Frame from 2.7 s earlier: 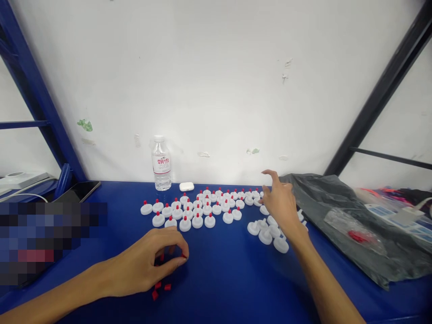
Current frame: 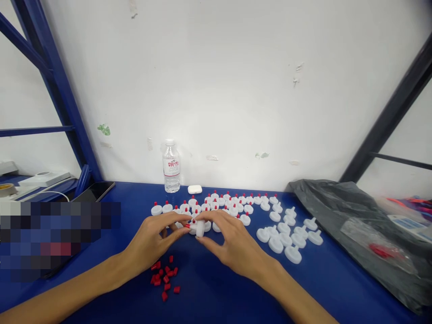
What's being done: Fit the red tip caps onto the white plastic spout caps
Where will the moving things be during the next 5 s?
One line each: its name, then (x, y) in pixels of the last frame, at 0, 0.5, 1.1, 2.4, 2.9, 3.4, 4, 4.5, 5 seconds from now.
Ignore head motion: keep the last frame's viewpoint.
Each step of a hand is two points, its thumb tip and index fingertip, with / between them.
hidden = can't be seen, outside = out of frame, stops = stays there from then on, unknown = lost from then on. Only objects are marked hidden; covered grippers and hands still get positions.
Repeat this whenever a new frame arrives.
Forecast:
white spout cap: (199, 229) (194, 238) (195, 234) (238, 193) (264, 198) (265, 200) (265, 198) (258, 196) (270, 200)
red tip cap: (187, 227) (186, 230) (184, 235) (230, 189) (260, 193) hidden hidden hidden (272, 195)
red tip cap: hidden hidden hidden hidden hidden hidden (188, 267) (194, 251) (189, 237)
left hand: (188, 228)/(191, 221) (181, 235)/(176, 255) (183, 232)/(175, 256) (178, 217)/(173, 243) (180, 270)/(182, 268) (185, 269)/(181, 269) (185, 271)/(188, 266) (193, 256)/(193, 256) (192, 240)/(195, 238)
right hand: (201, 239)/(194, 222) (194, 248)/(191, 232) (194, 246)/(192, 230) (237, 198)/(232, 192) (259, 195)/(261, 196) (264, 197)/(262, 199) (268, 194)/(268, 195) (260, 193)/(260, 193) (214, 250)/(213, 252)

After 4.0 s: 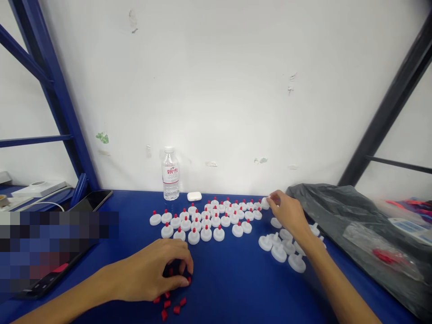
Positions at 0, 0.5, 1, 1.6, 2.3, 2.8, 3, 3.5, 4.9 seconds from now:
white spout cap: hidden hidden (218, 261) (207, 268) (202, 264) (203, 274) (201, 278) (163, 220) (153, 233)
red tip cap: (189, 280) (195, 263) (189, 247) (196, 263) (190, 265) (186, 275) (185, 280) hidden (152, 226)
left hand: (187, 285)/(190, 280) (194, 268)/(195, 268) (193, 251)/(196, 249) (197, 264)/(200, 264) (193, 270)/(199, 251) (187, 278)/(201, 258) (187, 282)/(200, 263) (167, 213)/(165, 222) outside
right hand: (269, 200)/(269, 200) (260, 199)/(261, 199) (216, 262)/(216, 264) (194, 279)/(200, 265) (202, 270)/(195, 253) (195, 288)/(190, 263) (196, 289)/(190, 266) (227, 243)/(224, 231) (282, 239)/(281, 235)

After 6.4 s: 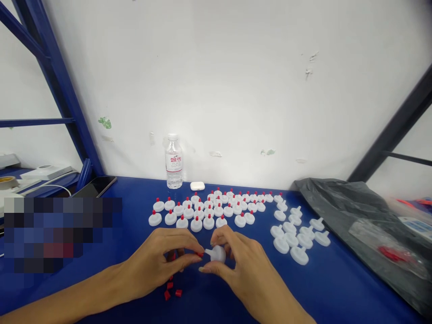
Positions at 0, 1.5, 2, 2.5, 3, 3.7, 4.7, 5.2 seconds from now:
white spout cap: (217, 255) (202, 258) (199, 260) (248, 232) (261, 233) (234, 225) stops
white spout cap: (281, 245) (281, 245) (281, 245) hidden hidden hidden (273, 239) (230, 246)
red tip cap: (200, 254) hidden hidden (247, 224) (263, 227) (235, 219) stops
left hand: (199, 258)/(205, 257) (183, 257)/(187, 266) (187, 252)/(188, 267) outside/(203, 299) (196, 306)/(204, 310) (196, 276)/(207, 279) (196, 268)/(207, 267) (194, 257)/(205, 253)
right hand: (206, 267)/(210, 247) (194, 271)/(197, 253) (195, 265)/(190, 252) (248, 226)/(247, 224) (266, 229)/(262, 222) (249, 233)/(243, 234) (272, 230)/(274, 235) (228, 249)/(225, 249)

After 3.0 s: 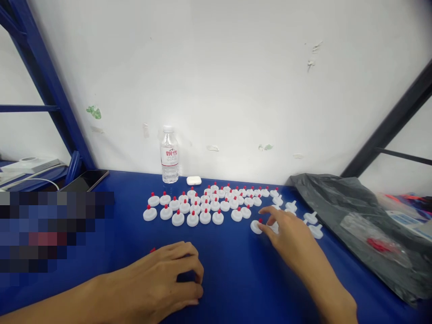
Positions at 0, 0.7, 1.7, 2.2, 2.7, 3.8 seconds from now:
white spout cap: (257, 227) (230, 220) stops
white spout cap: hidden hidden (270, 233) (228, 240) (209, 254) (196, 258)
red tip cap: (260, 221) (232, 214) stops
left hand: (193, 301)/(201, 304) (193, 271)/(204, 273) (193, 263)/(204, 261) (190, 253)/(202, 248) (189, 256)/(202, 253) (171, 261)/(193, 246)
right hand: (262, 223)/(258, 217) (246, 228)/(240, 228) (269, 224)/(270, 229) (225, 244)/(222, 244) (196, 277)/(199, 251) (192, 268)/(182, 248)

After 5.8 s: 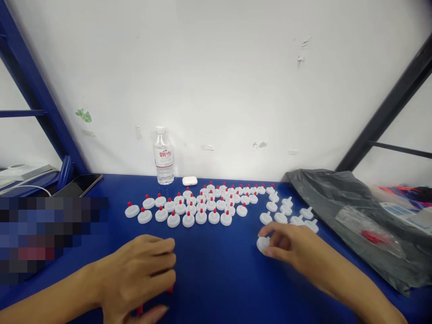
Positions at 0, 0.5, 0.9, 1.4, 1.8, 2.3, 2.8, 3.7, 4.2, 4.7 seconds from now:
white spout cap: (263, 244) (256, 247) (248, 247) (244, 247) (244, 247) (224, 245) (205, 259) (193, 309) (178, 319) (191, 295)
left hand: (161, 298)/(160, 303) (186, 300)/(157, 307) (190, 294)/(161, 298) (190, 291)/(162, 293) (189, 282)/(177, 284) (195, 275)/(177, 282) (188, 253)/(169, 258) (190, 253)/(175, 245) (189, 251)/(165, 253) (186, 241)/(182, 244)
right hand: (268, 249)/(259, 239) (263, 256)/(256, 246) (253, 256)/(250, 249) (249, 255)/(247, 248) (248, 255)/(246, 249) (227, 254)/(225, 248) (212, 269)/(201, 255) outside/(186, 301) outside/(162, 306) (194, 320)/(178, 287)

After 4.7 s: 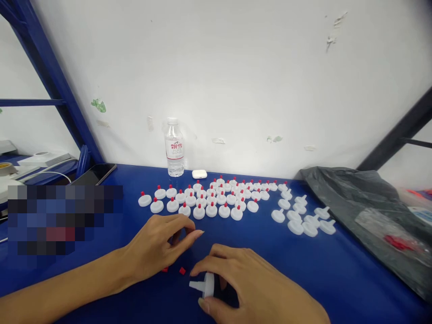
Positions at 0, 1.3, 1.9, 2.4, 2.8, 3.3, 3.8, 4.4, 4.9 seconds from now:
white spout cap: (207, 285) (217, 236) (214, 237) (215, 240) (215, 243) (214, 246) (214, 251) (215, 251) (247, 231)
red tip cap: (182, 270) hidden (198, 236) (197, 241) (197, 245) (196, 250) (196, 254) (198, 253) (239, 224)
left hand: (198, 231)/(194, 235) (192, 236)/(203, 233) (195, 239)/(200, 231) (188, 244)/(195, 252) (187, 239)/(189, 260) (181, 242)/(193, 263) (181, 244)/(194, 262) (187, 246)/(191, 269) (191, 237)/(198, 241)
right hand: (208, 308)/(191, 275) (217, 247)/(215, 218) (212, 251)/(211, 217) (213, 254)/(207, 228) (214, 256)/(202, 233) (219, 253)/(199, 233) (222, 257)/(199, 238) (221, 256)/(198, 239) (244, 236)/(240, 221)

